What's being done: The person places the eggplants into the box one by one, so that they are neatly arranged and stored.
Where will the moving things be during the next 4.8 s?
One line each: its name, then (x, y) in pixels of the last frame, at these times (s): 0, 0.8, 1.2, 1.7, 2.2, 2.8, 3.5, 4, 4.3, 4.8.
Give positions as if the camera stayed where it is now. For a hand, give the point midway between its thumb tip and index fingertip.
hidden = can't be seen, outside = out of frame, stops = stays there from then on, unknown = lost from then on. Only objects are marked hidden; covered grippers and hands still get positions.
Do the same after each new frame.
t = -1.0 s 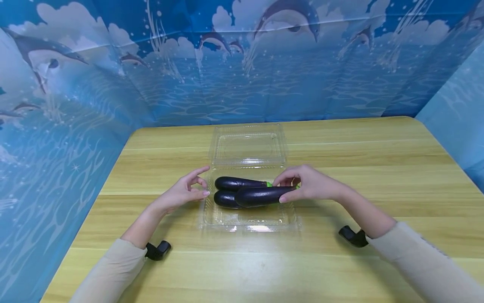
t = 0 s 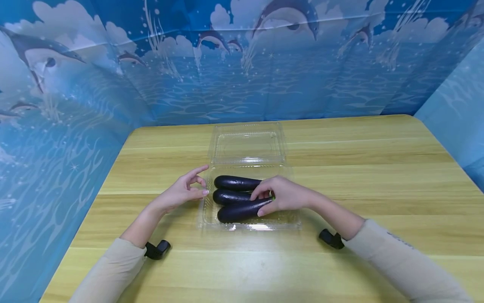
right hand: (262, 208) (256, 212) (255, 212) (257, 211) (259, 206) (271, 191) (285, 167) (293, 155) (296, 153) (297, 158)

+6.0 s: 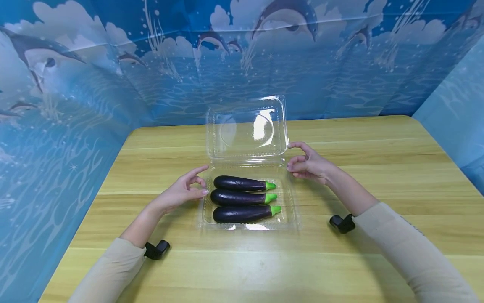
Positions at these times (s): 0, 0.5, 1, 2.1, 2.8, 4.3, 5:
clear plastic clamshell box: (247, 166) (247, 165) (247, 165) (247, 171) (247, 187) (247, 192) (247, 193)
left hand: (216, 179) (216, 179) (215, 179) (215, 178) (210, 170) (210, 173) (210, 178)
right hand: (295, 158) (296, 159) (296, 160) (295, 163) (299, 168) (302, 165) (306, 188)

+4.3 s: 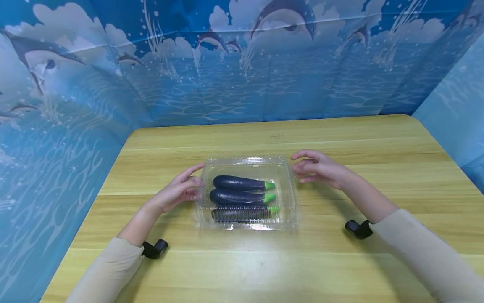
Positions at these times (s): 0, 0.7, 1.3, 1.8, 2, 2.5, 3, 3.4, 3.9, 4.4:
left hand: (209, 173) (210, 178) (210, 177) (209, 184) (209, 189) (209, 195) stops
right hand: (301, 164) (306, 187) (301, 194) stops

